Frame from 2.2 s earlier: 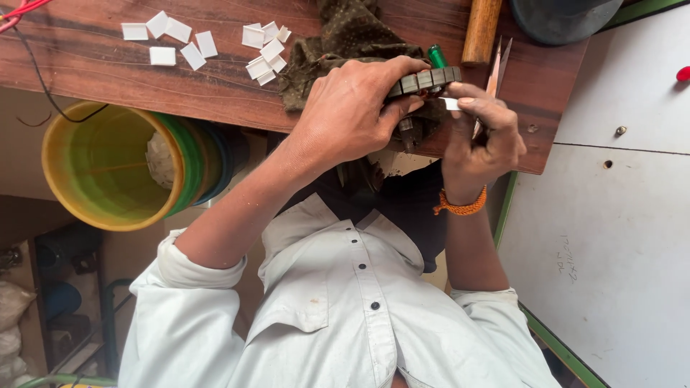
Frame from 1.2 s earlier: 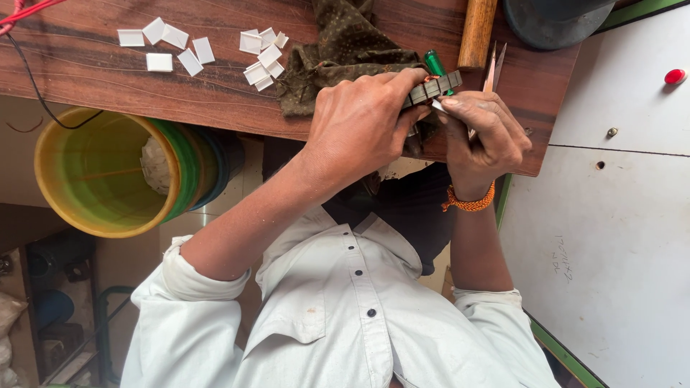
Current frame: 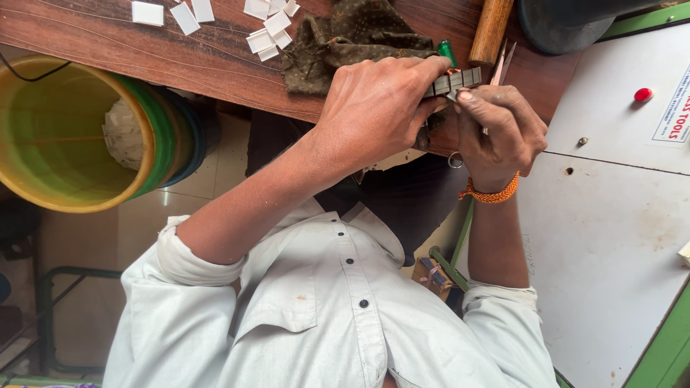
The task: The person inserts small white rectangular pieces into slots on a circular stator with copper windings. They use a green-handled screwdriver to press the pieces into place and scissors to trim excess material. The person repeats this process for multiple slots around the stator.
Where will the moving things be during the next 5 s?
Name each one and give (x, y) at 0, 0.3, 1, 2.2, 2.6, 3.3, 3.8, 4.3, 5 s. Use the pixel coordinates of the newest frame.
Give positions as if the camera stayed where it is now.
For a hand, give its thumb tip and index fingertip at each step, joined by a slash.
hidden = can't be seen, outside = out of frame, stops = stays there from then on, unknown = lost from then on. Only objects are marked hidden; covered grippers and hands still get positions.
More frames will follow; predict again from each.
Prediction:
circular stator with copper windings: (442, 84) (446, 89) (453, 89) (449, 66) (421, 112) (431, 96) (437, 86) (441, 85) (417, 117)
small white rectangular piece: (452, 96) hidden hidden hidden hidden hidden hidden (453, 97) (425, 129)
left hand: (436, 103)/(437, 69) (433, 105)/(437, 75) (433, 102)/(428, 89) (444, 82)/(430, 59) (414, 130)/(437, 85) (428, 111)/(423, 78) (441, 109)/(433, 69) (433, 110)/(434, 65) (416, 143)/(419, 93)
right hand: (456, 89)/(466, 95) (452, 100)/(459, 100) (457, 103)/(464, 98) (462, 78)/(470, 77) (419, 127)/(450, 76) (454, 113)/(470, 108) (459, 93)/(468, 97) (453, 97)/(462, 101) (415, 135)/(441, 91)

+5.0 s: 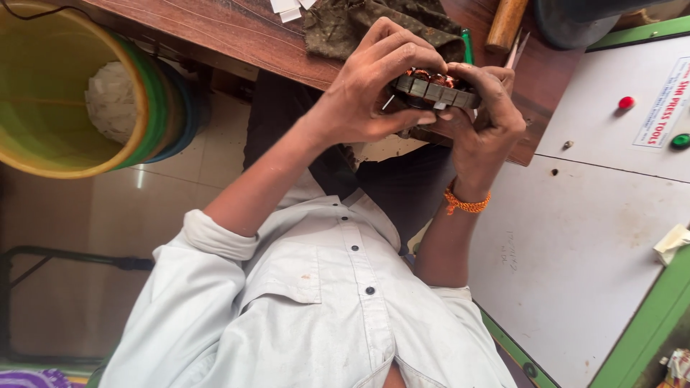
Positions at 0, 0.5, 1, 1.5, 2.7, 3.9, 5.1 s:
circular stator with copper windings: (433, 92) (425, 107) (420, 114) (430, 109) (438, 84) (397, 107) (406, 96)
left hand: (429, 119)/(440, 66) (425, 123)/(429, 91) (415, 133)/(432, 91) (420, 131)/(430, 98) (434, 103)/(433, 66) (394, 144)/(375, 108) (407, 124)/(412, 91)
right hand: (431, 109)/(457, 69) (422, 121)/(446, 85) (421, 128)/(443, 104) (429, 134)/(447, 105) (453, 108)/(485, 96) (404, 125)/(432, 116) (419, 108)/(453, 83)

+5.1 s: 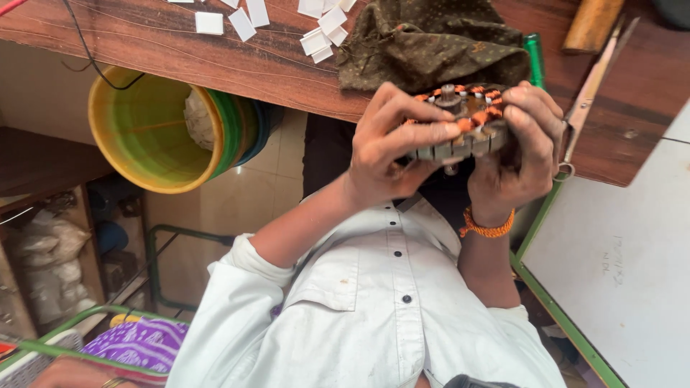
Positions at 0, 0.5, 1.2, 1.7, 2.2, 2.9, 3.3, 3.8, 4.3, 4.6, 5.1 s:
circular stator with copper windings: (453, 127) (486, 96) (499, 91) (500, 85) (495, 90) (493, 88) (492, 84) (496, 88) (489, 107) (492, 129) (500, 131)
green-handled screwdriver: (536, 69) (536, 69) (536, 69) (536, 69) (548, 80) (520, 193) (540, 165) (539, 156) (519, 190) (493, 193) (484, 194)
left hand: (456, 155)/(456, 128) (488, 117)/(515, 72) (505, 115)/(522, 75) (497, 112)/(512, 63) (487, 110)/(505, 68) (491, 112)/(511, 57) (495, 110)/(517, 63) (497, 116)/(521, 67) (493, 127)/(522, 95) (486, 156)/(519, 82) (501, 157)/(507, 85)
right hand: (469, 138)/(514, 108) (523, 115)/(520, 107) (525, 113)/(532, 96) (594, 74)/(604, 46) (553, 75)/(574, 7) (518, 171)/(539, 131) (518, 133)/(531, 111) (513, 126)/(526, 99) (505, 152)/(517, 126) (493, 174)/(508, 149) (483, 181)/(517, 153)

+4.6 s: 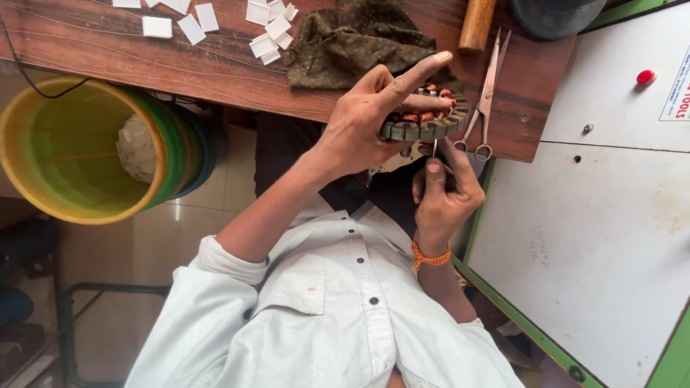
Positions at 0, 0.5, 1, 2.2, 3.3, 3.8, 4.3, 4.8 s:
green-handled screwdriver: (434, 160) (431, 171) (443, 178) (435, 172) (442, 169) (444, 161) (433, 167) (430, 171)
left hand: (423, 142)/(439, 65) (435, 141)/(430, 64) (443, 160)/(440, 82) (437, 172)/(450, 127) (431, 152)/(450, 119) (430, 134)/(450, 101) (427, 142)/(444, 98) (424, 151)/(440, 99)
right hand: (432, 158)/(440, 137) (424, 169)/(447, 143) (441, 184)/(466, 158) (433, 178)/(442, 159) (434, 167)/(448, 151) (436, 156)/(453, 134) (434, 168)/(445, 141) (434, 173)/(444, 152)

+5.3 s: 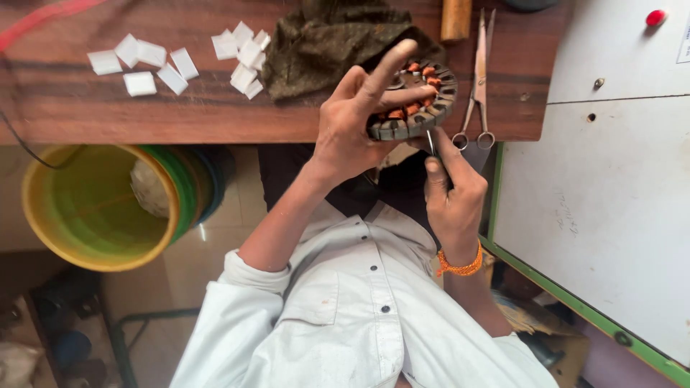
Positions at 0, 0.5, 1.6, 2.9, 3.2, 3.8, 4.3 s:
circular stator with copper windings: (411, 103) (394, 64) (401, 63) (420, 72) (426, 62) (439, 53) (441, 56)
green-handled screwdriver: (436, 157) (456, 168) (535, 124) (532, 91) (508, 128) (492, 134) (563, 75)
left hand: (420, 132)/(405, 53) (402, 83)/outside (401, 78)/(405, 12) (419, 87)/(446, 27) (420, 76)/(438, 41) (432, 64)/(445, 35) (435, 68)/(445, 42)
right hand: (431, 157)/(436, 132) (453, 185)/(464, 128) (512, 110)/(553, 60) (494, 70)/(525, 45) (473, 95)/(504, 81) (462, 97)/(489, 85) (537, 60)/(570, 18)

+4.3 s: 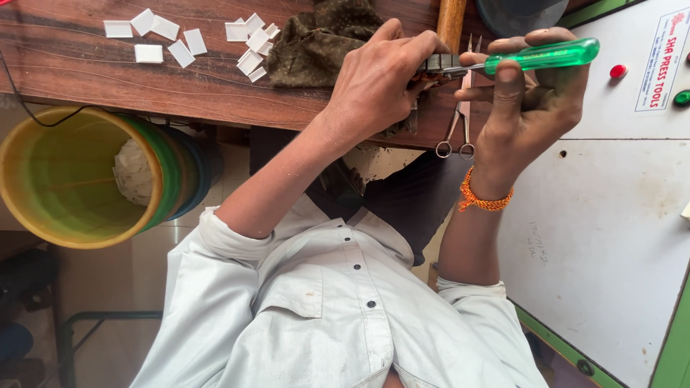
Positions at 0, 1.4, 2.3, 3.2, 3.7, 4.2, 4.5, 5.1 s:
circular stator with copper windings: (429, 68) (423, 80) (393, 90) (393, 81) (390, 75) stops
green-handled screwdriver: (526, 59) (515, 110) (414, 27) stops
small white rectangular piece: (181, 54) (181, 54) (181, 54) (181, 54) (181, 54) (191, 72) (212, 112) (198, 111)
left hand: (423, 79)/(434, 54) (413, 85)/(420, 61) (380, 116)/(404, 70) (385, 100)/(394, 70) (180, 57)/(146, 34) (234, 106)/(190, 70) (208, 110)/(202, 107) (194, 115)/(186, 106)
right hand: (510, 66)/(538, 37) (504, 106)/(512, 87) (421, 106)/(416, 71) (398, 96)/(399, 60) (394, 96)/(418, 55) (415, 94)/(432, 59) (473, 104)/(480, 85) (466, 144)/(477, 134)

